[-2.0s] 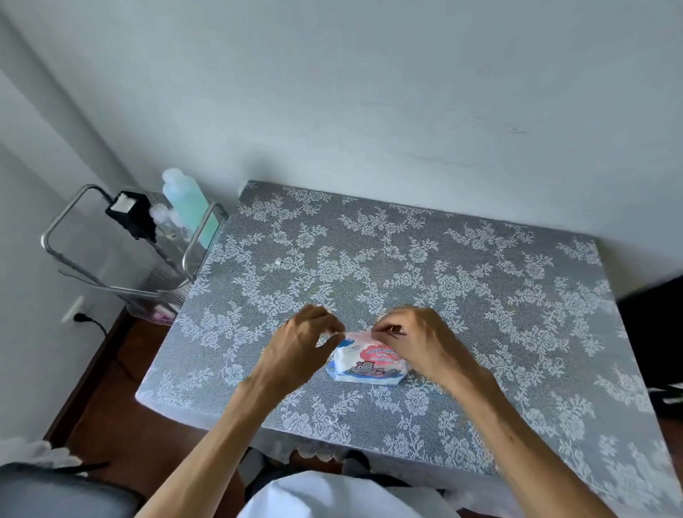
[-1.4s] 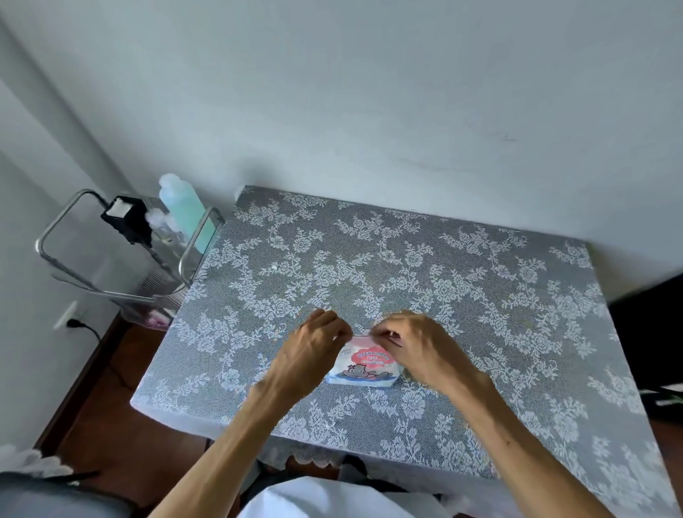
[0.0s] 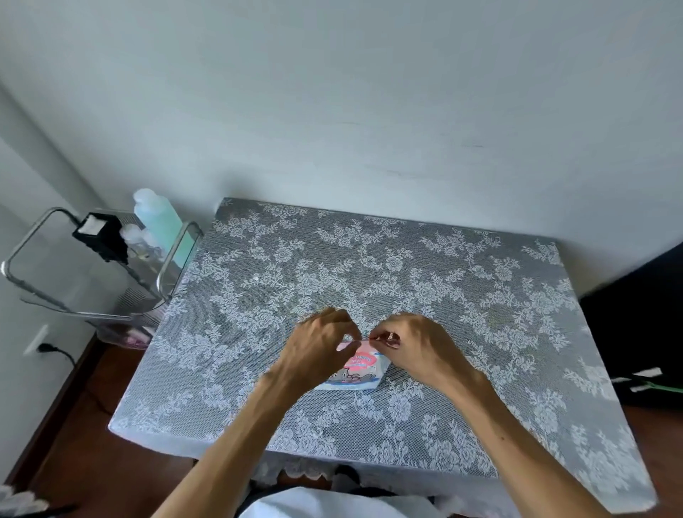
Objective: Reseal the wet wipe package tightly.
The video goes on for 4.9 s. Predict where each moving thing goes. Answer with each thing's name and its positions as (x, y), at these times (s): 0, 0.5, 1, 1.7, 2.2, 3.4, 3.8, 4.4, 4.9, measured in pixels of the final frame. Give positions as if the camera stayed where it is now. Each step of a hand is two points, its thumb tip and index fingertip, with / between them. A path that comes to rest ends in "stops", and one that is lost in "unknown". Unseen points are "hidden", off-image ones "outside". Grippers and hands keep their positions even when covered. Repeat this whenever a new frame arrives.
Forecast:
pink and white wet wipe package: (355, 366) (355, 364) (361, 363) (353, 362) (351, 361) (350, 364) (347, 363) (346, 353) (353, 349)
left hand: (362, 341)/(360, 336) (355, 331)/(352, 332) (372, 331)/(368, 332) (344, 332)/(342, 333) (321, 336)/(321, 337) (322, 340)/(321, 337) (320, 339)/(322, 336) (308, 329)/(306, 328) (310, 327)/(310, 326)
right hand: (375, 345)/(374, 335) (384, 338)/(382, 331) (391, 338)/(389, 329) (402, 341)/(399, 333) (406, 340)/(402, 331) (344, 338)/(345, 329) (341, 339)/(341, 329) (370, 334)/(368, 326) (388, 325)/(386, 321)

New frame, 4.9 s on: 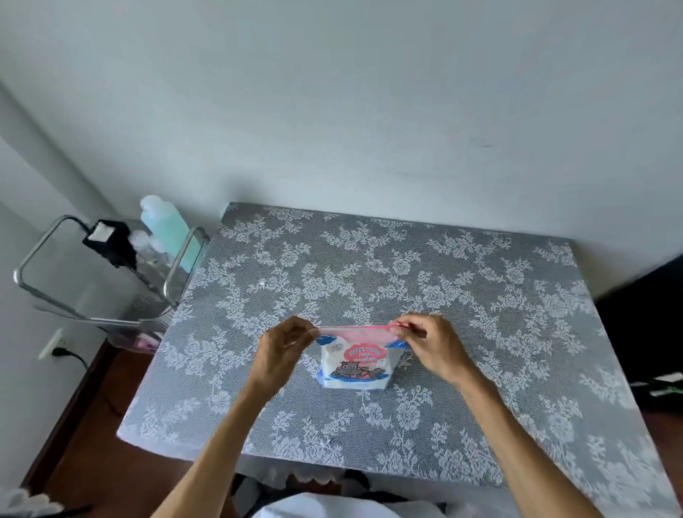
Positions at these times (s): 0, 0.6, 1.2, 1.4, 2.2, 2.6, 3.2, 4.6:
left hand: (315, 335)/(315, 334) (354, 324)/(353, 321) (348, 321)/(349, 319) (345, 320)/(346, 320) (349, 319)/(349, 321) (355, 318)/(355, 319) (370, 314)/(368, 315) (366, 317)/(364, 318)
right hand: (395, 332)/(393, 327) (387, 329)/(386, 330) (396, 317)/(380, 319) (394, 317)/(377, 322) (387, 328)/(383, 326) (392, 328)/(387, 325) (386, 320)/(383, 323) (396, 319)/(389, 318)

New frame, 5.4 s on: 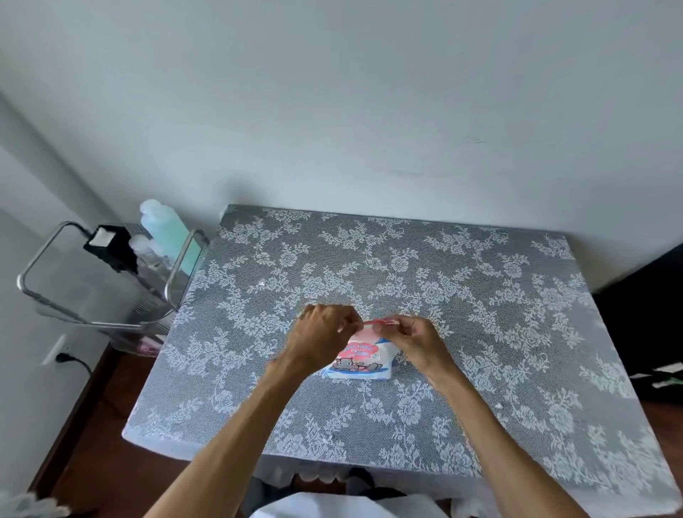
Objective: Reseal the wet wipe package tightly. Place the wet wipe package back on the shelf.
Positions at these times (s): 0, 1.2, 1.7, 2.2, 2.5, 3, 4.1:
pink and white wet wipe package: (361, 351) (362, 379) (368, 387) (366, 372) stops
left hand: (360, 320)/(360, 322) (334, 338)/(332, 340) (329, 341)/(334, 340) (329, 321)/(328, 320) (350, 362)/(346, 334) (353, 368)/(341, 339) (337, 360)/(319, 337)
right hand: (376, 328)/(374, 329) (405, 339)/(391, 340) (402, 337)/(393, 338) (402, 322)/(399, 320) (368, 354)/(368, 329) (359, 366)/(373, 336) (394, 353)/(400, 333)

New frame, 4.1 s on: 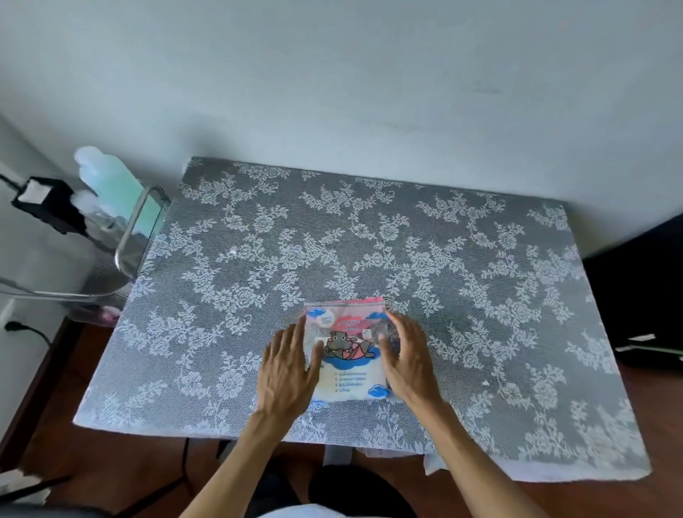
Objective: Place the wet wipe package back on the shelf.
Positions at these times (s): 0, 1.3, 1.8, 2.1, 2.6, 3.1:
pink and white wet wipe package: (347, 350) (264, 275) (57, 234) (27, 234) (96, 259) (102, 259)
left hand: (318, 343)/(298, 316) (249, 305)/(228, 267) (33, 264)/(14, 221) outside (71, 275)/(77, 254) (80, 276)/(83, 253)
right hand: (382, 333)/(389, 311) (270, 300)/(281, 258) (63, 255)/(82, 218) (27, 253)/(48, 224) (96, 274)/(114, 255) (100, 272)/(119, 250)

